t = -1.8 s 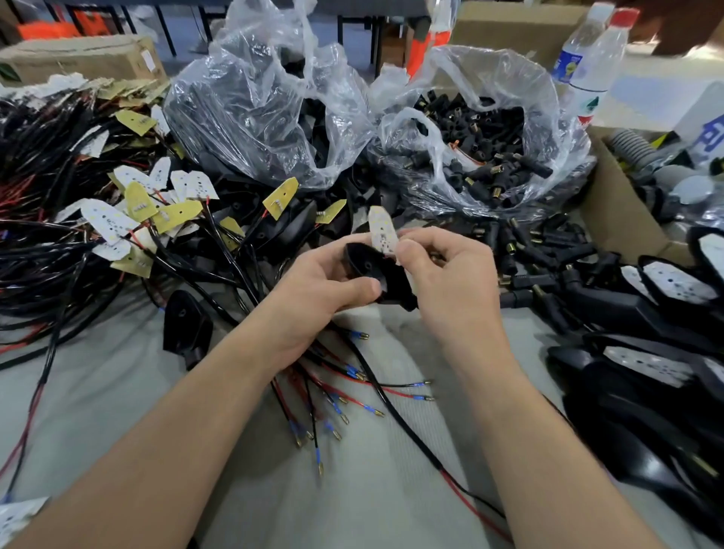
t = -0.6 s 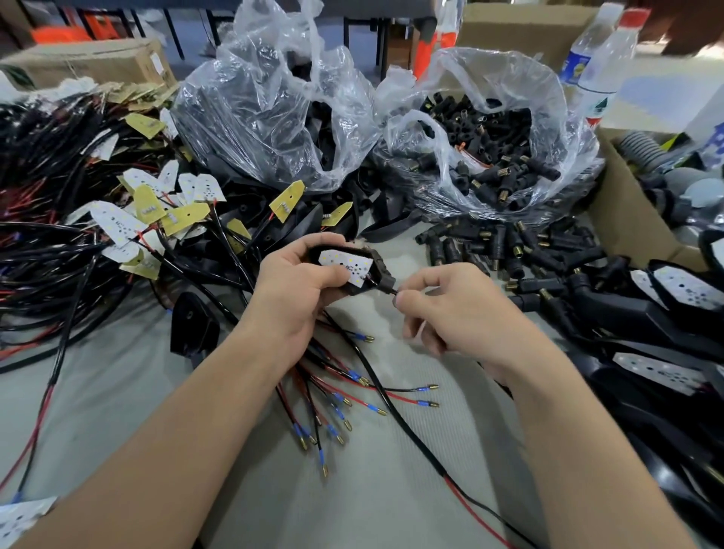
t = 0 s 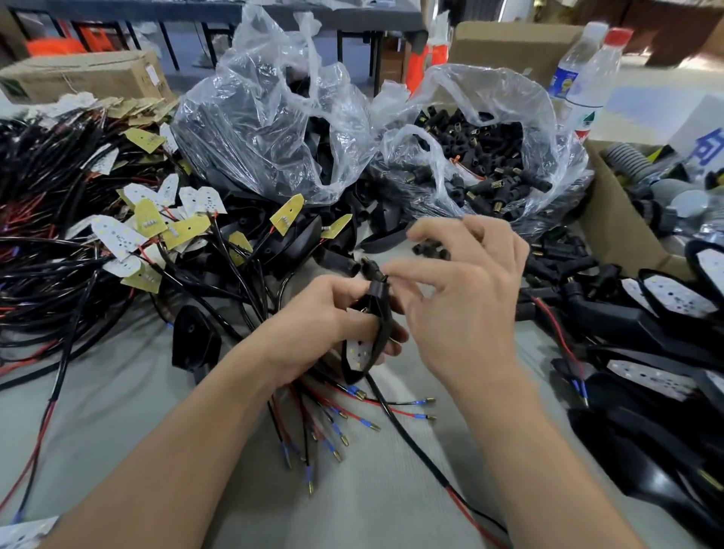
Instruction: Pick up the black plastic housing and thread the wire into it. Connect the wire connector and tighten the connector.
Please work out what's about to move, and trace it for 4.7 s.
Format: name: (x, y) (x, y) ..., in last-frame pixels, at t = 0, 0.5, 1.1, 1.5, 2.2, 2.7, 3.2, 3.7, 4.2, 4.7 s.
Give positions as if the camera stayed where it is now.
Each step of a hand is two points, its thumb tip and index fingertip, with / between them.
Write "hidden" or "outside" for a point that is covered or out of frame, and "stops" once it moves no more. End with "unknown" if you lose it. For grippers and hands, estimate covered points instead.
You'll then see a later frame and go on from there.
black plastic housing: (368, 331) (376, 351) (453, 460) (475, 488) (488, 508) (487, 502) (469, 486) (464, 480) (461, 476) (457, 473)
black wire with LED board: (382, 278) (411, 283) (415, 364) (405, 367) (416, 391) (421, 384) (396, 396) stops
black connector with brass thread: hidden hidden hidden hidden (471, 274) (418, 273) (426, 266) (428, 267) (431, 270) (411, 281)
left hand: (386, 332)/(403, 321) (406, 354)/(406, 345) (355, 261)/(368, 277) (359, 270)/(375, 282) (358, 297)/(362, 278) (368, 275)/(366, 301) (367, 281)/(376, 270) (373, 295)/(384, 283) (371, 293)/(381, 284) (387, 296)/(391, 265)
right hand: (392, 264)/(385, 263) (420, 246)/(407, 242) (406, 351)/(383, 358) (375, 316)/(374, 305) (476, 286)/(467, 264) (430, 284)/(411, 259) (433, 268)/(437, 252) (435, 272)/(433, 252) (436, 279)/(439, 251) (417, 288)/(414, 266)

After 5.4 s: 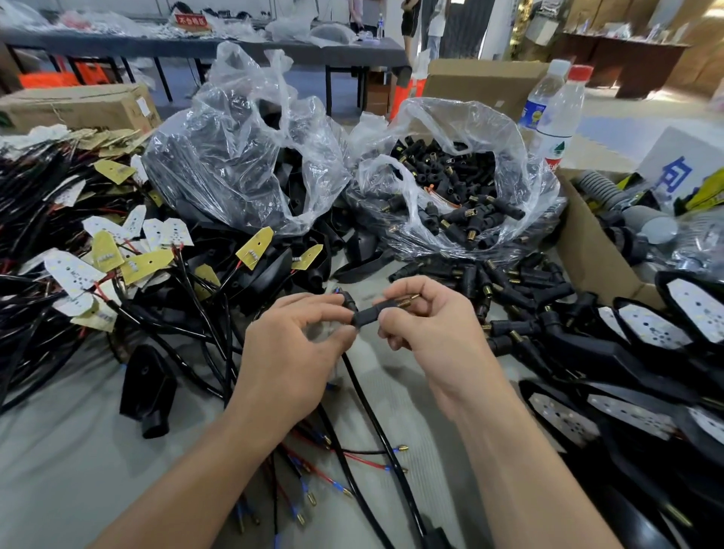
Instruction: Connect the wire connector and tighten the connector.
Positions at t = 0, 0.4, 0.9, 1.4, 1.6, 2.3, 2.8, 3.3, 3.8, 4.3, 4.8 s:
black wire with LED board: (379, 428) (386, 428) (395, 437) (392, 431) (388, 434) (404, 432) (404, 433) (401, 427) (349, 441) (360, 447) (351, 445)
black connector with brass thread: (374, 312) (379, 308) (390, 318) (386, 321) (373, 319) (352, 312) (347, 325) (325, 320) (306, 331) (309, 330) (303, 328)
left hand: (350, 332)/(357, 323) (353, 331)/(359, 318) (379, 349)/(377, 331) (379, 343)/(379, 327) (380, 341)/(379, 295) (350, 320)/(358, 303) (343, 300)/(354, 287) (300, 280)/(330, 293) (283, 285)/(313, 296) (282, 284)/(308, 293) (266, 277)/(294, 295)
right hand: (383, 324)/(384, 299) (397, 293)/(399, 291) (408, 289)/(392, 289) (413, 279)/(400, 279) (392, 279)/(381, 282) (377, 329)/(373, 319) (357, 347)/(361, 331) (379, 312)/(378, 289) (352, 362)/(370, 379) (351, 350)/(359, 378) (342, 328)/(348, 363)

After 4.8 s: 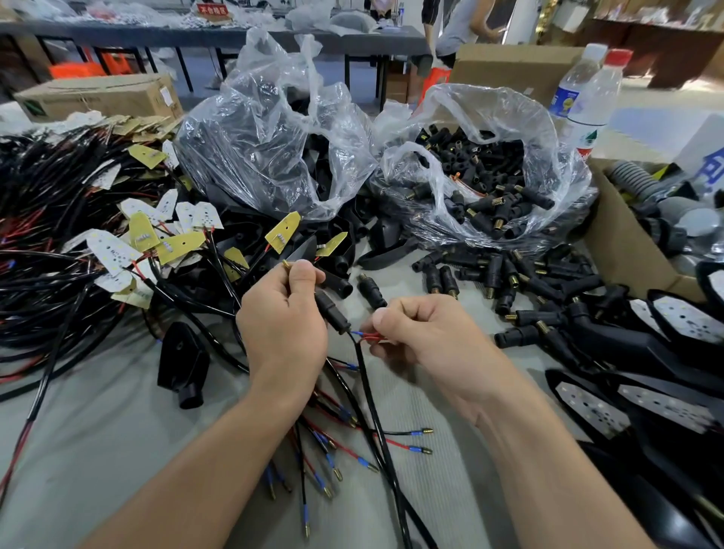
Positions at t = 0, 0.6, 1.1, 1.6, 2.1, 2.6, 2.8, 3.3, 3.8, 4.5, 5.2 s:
black plastic housing: hidden (397, 529) hidden hidden hidden hidden hidden hidden hidden (412, 539) hidden
black wire with LED board: (377, 424) (366, 406) (371, 404) (361, 416) (359, 429) (352, 435) (344, 438) (351, 434) (341, 436) (406, 440) (371, 438)
black connector with brass thread: (330, 310) (316, 295) (327, 299) (321, 302) (329, 307) (332, 308) (324, 306) (325, 301) (322, 298) (329, 291) (330, 338)
left hand: (296, 259)/(322, 278) (278, 272)/(303, 283) (290, 270)/(318, 282) (283, 270)/(310, 281) (296, 264)/(325, 282) (304, 260)/(330, 275) (297, 259)/(322, 278) (300, 262)/(321, 271) (307, 253)/(326, 263) (307, 250)/(328, 258) (305, 234)/(330, 251)
right hand: (369, 311)/(374, 346) (351, 298)/(361, 314) (378, 277)/(358, 313) (364, 313)/(356, 321) (351, 315)/(354, 328) (350, 319)/(356, 336) (349, 322)/(344, 336) (342, 318)/(350, 318) (344, 317)/(328, 330) (361, 310)/(364, 359) (329, 334)/(325, 366)

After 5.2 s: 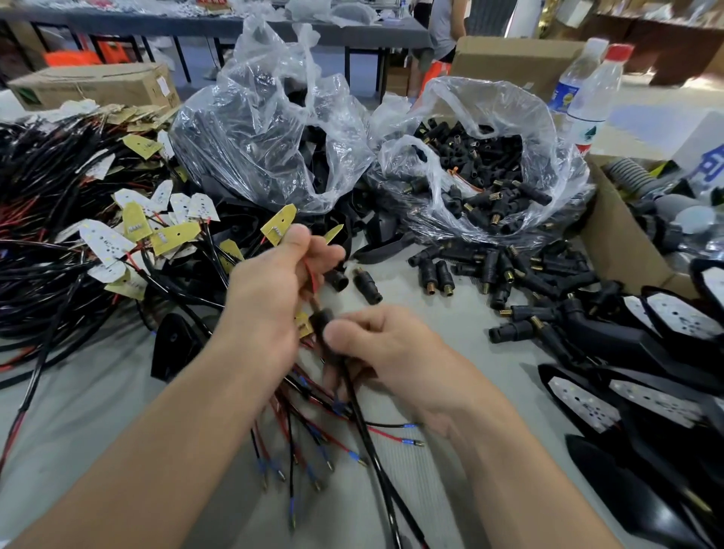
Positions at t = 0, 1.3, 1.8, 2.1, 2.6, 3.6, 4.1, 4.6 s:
black plastic housing: hidden (381, 309) (375, 302) (368, 296) (365, 298) (372, 298) (371, 301) (386, 286)
black wire with LED board: (364, 430) (473, 229) (502, 261) (506, 273) (504, 275) (510, 276) (506, 276) (512, 263)
black connector with brass thread: (325, 331) (439, 255) (442, 285) (437, 287) (439, 288) (437, 286) (427, 292) (448, 274)
left hand: (300, 226)/(325, 244) (393, 300)/(408, 286) (373, 304)/(377, 303) (355, 287)/(371, 298) (359, 289)/(372, 298) (370, 290)/(383, 298) (372, 295)/(380, 303) (366, 283)/(396, 289)
right hand: (323, 327)/(319, 359) (423, 260)/(419, 252) (429, 274)/(435, 284) (447, 260)/(423, 282) (426, 309)/(430, 278) (428, 307)/(436, 263) (410, 309)/(407, 278) (426, 295)/(429, 252)

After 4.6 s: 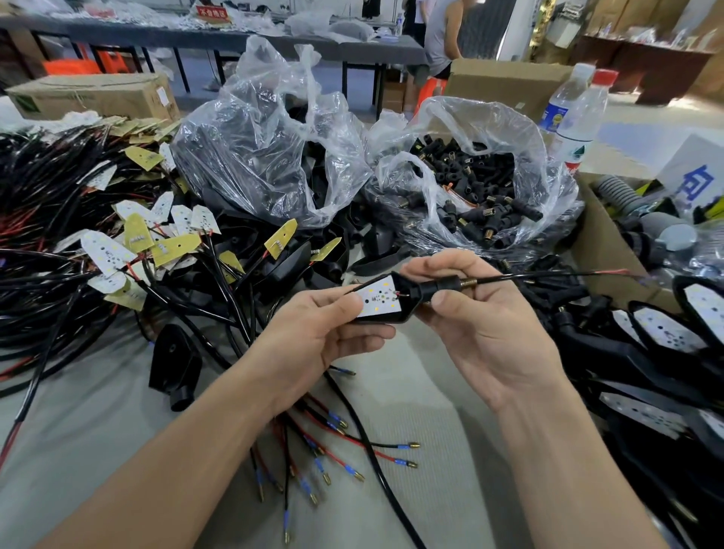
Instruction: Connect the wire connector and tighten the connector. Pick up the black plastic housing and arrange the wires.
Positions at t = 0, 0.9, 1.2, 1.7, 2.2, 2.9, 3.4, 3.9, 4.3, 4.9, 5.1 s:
black plastic housing: (382, 299) (552, 339) (618, 339) (575, 352) stops
black wire with LED board: (503, 277) (719, 412) outside (679, 503) stops
black connector with brass thread: (442, 288) (644, 380) (637, 397) (628, 419) stops
black wire with yellow-backed LED board: (326, 250) (326, 250) (326, 250) (326, 250) (326, 250) (326, 280) (318, 288) (354, 275) (424, 279) (447, 262) (457, 245)
black connector with brass thread: hidden hidden hidden hidden (425, 270) (393, 316) (381, 328) stops
left hand: (363, 295)/(392, 302) (506, 304)/(522, 345) (588, 308)/(582, 321) (448, 353)/(475, 327) (330, 311)/(330, 268) (311, 303)/(317, 288) (294, 296)/(306, 291) (339, 275)/(346, 250) (390, 301)/(411, 313) (377, 320)/(380, 335) (343, 308)/(337, 276)
right hand: (421, 308)/(424, 266) outside (723, 451)/(636, 378) (483, 426)/(461, 381) (409, 318)/(424, 277) (402, 323)/(397, 313) (369, 331)/(342, 330) (330, 317)/(319, 326) (425, 268)/(421, 291) (426, 284)/(420, 285) (425, 282)/(418, 287)

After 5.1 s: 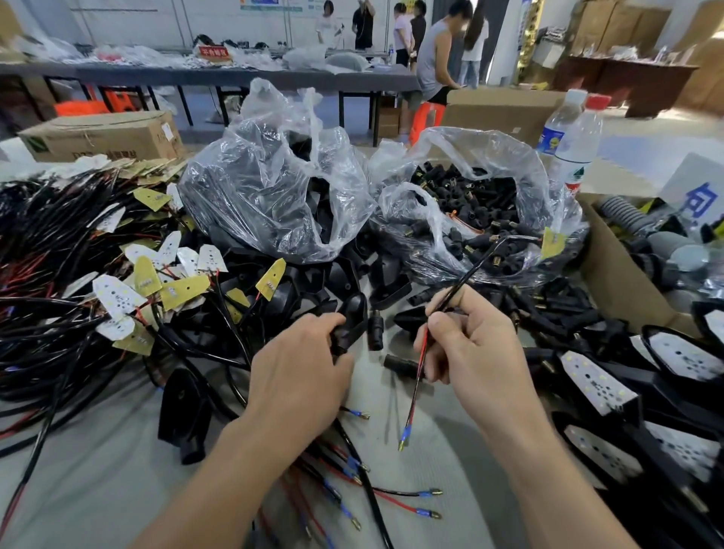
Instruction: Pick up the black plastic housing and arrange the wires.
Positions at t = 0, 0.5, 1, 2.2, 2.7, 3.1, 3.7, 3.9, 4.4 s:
black wire with yellow-backed LED board: (466, 277) (495, 273) (517, 284) (508, 314) (513, 311) (511, 319) (482, 309) (461, 290) (457, 315)
black plastic housing: (351, 320) (385, 326) (401, 343) (397, 343) (395, 350) (396, 347) (413, 334) (405, 340) (398, 305)
left hand: (353, 344)/(346, 311) (364, 356)/(377, 331) (370, 371)/(392, 328) (374, 358)/(388, 349) (365, 365)/(379, 314) (368, 355)/(377, 322) (363, 357)/(370, 330) (362, 356)/(360, 322) (360, 368)/(363, 330)
right hand: (436, 316)/(430, 322) (452, 309)/(455, 299) (461, 305)/(465, 295) (416, 339)/(412, 333) (418, 329)/(419, 329) (417, 322)/(422, 319) (388, 343)/(414, 294) (384, 366)/(389, 325) (385, 340)/(374, 321)

